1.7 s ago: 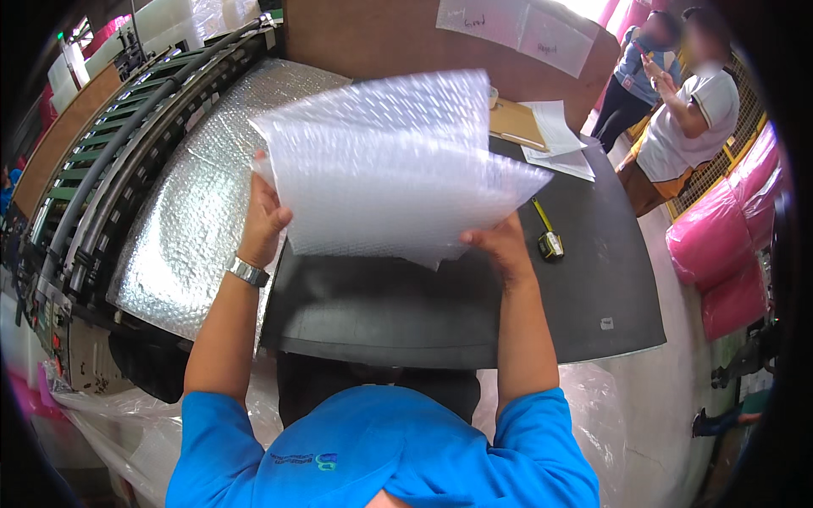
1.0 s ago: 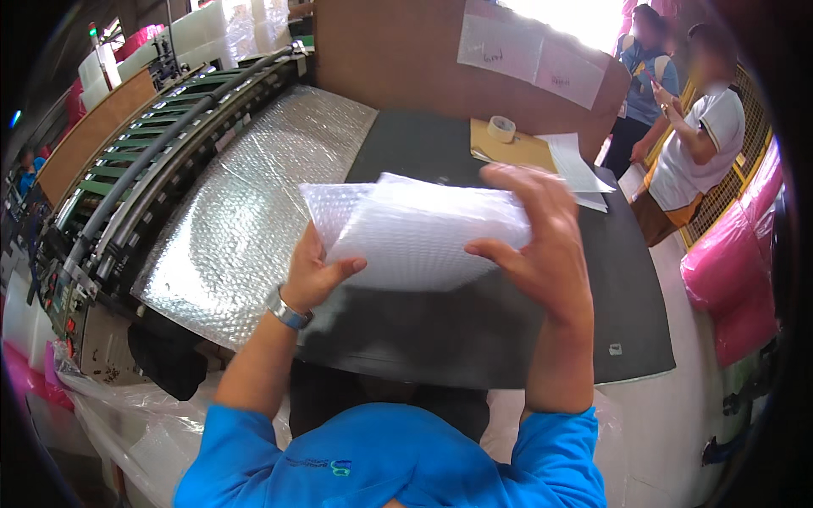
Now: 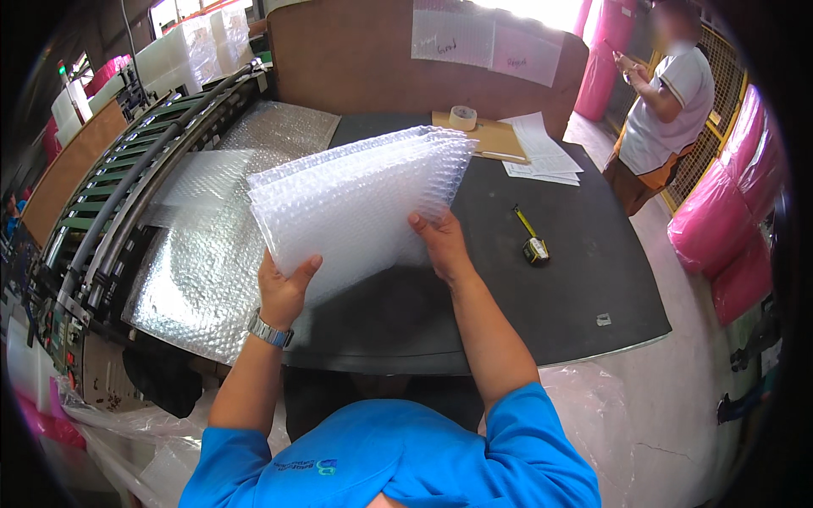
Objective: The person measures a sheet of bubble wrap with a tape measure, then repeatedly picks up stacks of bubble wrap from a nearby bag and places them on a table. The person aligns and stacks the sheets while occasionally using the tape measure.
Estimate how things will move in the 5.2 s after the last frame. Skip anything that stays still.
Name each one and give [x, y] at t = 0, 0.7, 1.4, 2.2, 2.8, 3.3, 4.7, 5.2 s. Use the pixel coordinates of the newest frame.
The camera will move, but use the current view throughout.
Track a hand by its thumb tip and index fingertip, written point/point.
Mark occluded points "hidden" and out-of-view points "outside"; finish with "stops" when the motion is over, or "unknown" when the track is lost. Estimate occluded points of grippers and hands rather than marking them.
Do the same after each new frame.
stack of clear bubble wrap sheets: [360, 210] [343, 231] [316, 203] [282, 170] [304, 177] [307, 187] hidden [509, 455]
stack of clear bubble wrap sheets: hidden hidden hidden [346, 238] [346, 238] [346, 238] [336, 227] [324, 230]
left hand: [318, 257]/[298, 232] [316, 268]/[300, 249] [287, 244]/[269, 224] [241, 207]/[265, 201] [254, 211]/[278, 203] [265, 217]/[288, 207] [320, 269]/[318, 251] [279, 241]/[264, 221]
right hand: [411, 217]/[413, 199] [338, 178]/[335, 162] [497, 71]/[479, 95] [411, 249]/[410, 247] [383, 188]/[376, 202] [447, 189]/[445, 203] [644, 425]/[633, 410] [504, 427]/[495, 421]

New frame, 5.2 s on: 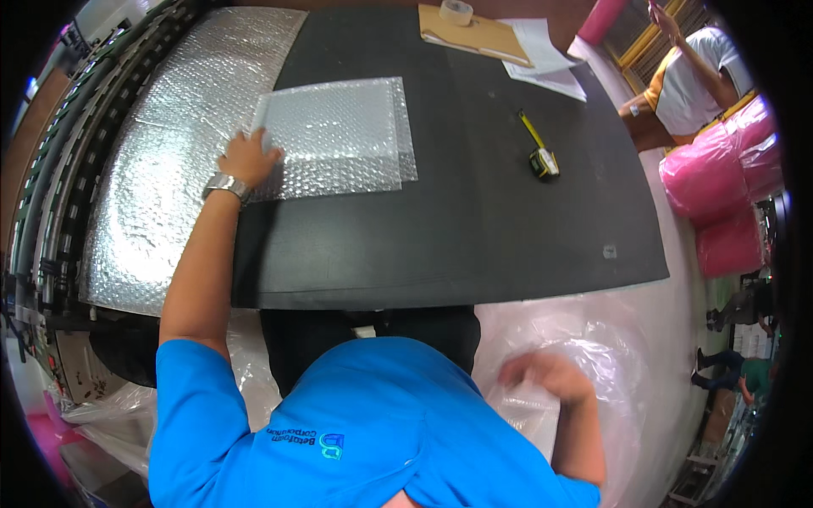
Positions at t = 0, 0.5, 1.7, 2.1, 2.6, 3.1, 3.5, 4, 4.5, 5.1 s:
stack of clear bubble wrap sheets: [333, 137] [342, 148] [339, 180] [345, 120] [355, 131] [350, 143] [354, 143] [362, 172] [363, 152] [377, 171]
left hand: [277, 150]/[259, 128] [288, 157]/[282, 138] [277, 156]/[247, 144] [273, 152]/[182, 113] [310, 171]/[293, 148] [305, 189]/[291, 165] [300, 187]/[287, 167] [281, 213]/[267, 185] [286, 203]/[280, 182] [284, 208]/[275, 180]
right hand: [524, 384]/[512, 373] [398, 123]/[397, 126] [394, 157]/[407, 138] [420, 138]/[426, 78] [453, 58]/outside [450, 120]/[435, 95] [445, 132]/[432, 117] [474, 142]/[457, 131] [462, 129]/[445, 118] [496, 107]/[504, 109]

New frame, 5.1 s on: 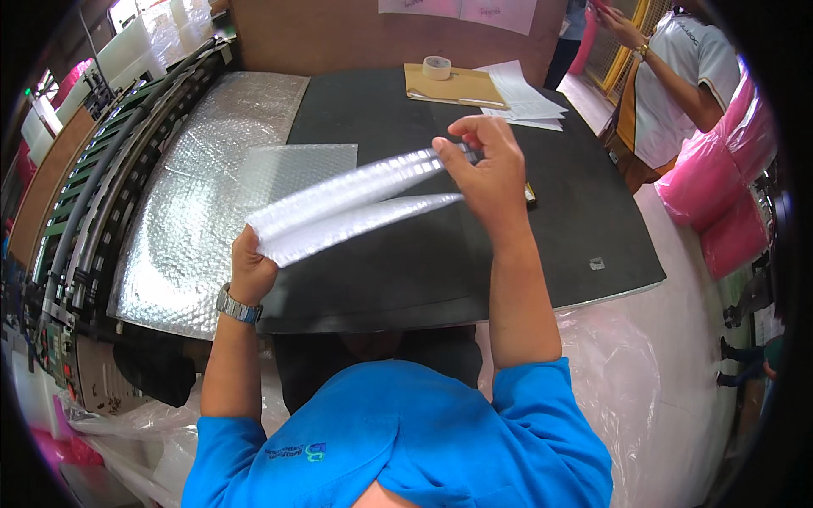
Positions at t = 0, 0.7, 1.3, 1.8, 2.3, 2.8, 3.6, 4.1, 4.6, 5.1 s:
stack of clear bubble wrap sheets: [356, 203] [425, 207] [278, 142] [220, 183] [265, 178] [340, 176] [555, 453] [542, 419] stops
left hand: [289, 242]/[281, 219] [319, 245]/[317, 221] [227, 218]/[225, 211] [193, 222]/[215, 209] [228, 215]/[242, 206] [318, 242]/[294, 223] [349, 236]/[351, 218] [492, 344]/[502, 330] [565, 450]/[584, 450] [279, 189]/[292, 170]
right hand: [441, 141]/[451, 141] [445, 200]/[439, 172] [423, 100]/[412, 84] [361, 236]/[361, 225] [361, 216]/[352, 203] [373, 221]/[365, 208] [578, 486]/[580, 480] [591, 490]/[599, 495] [567, 356]/[568, 352] [583, 403]/[577, 384]

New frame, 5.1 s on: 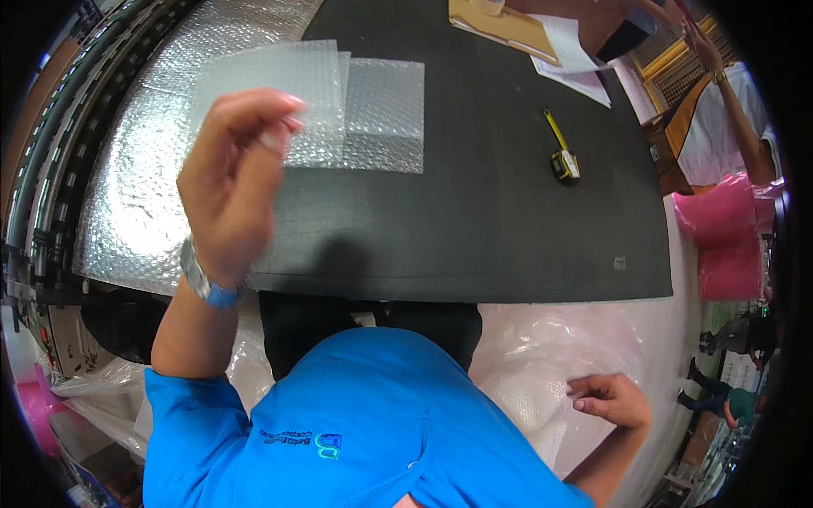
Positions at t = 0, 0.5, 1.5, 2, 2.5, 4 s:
stack of clear bubble wrap sheets: [328, 108] [311, 109] [399, 99] [363, 99] [361, 98] [331, 76]
left hand: [272, 133]/[294, 103] [258, 112]/[235, 93] [340, 150]/[316, 110] [309, 163]/[283, 126] [306, 165]/[282, 131] [281, 154]/[250, 116]
right hand: [578, 410]/[574, 384] [382, 86]/[400, 91] [490, 136]/[504, 92] [531, 77]/[542, 60] [596, 10]/[576, 18] [468, 127]/[465, 125]

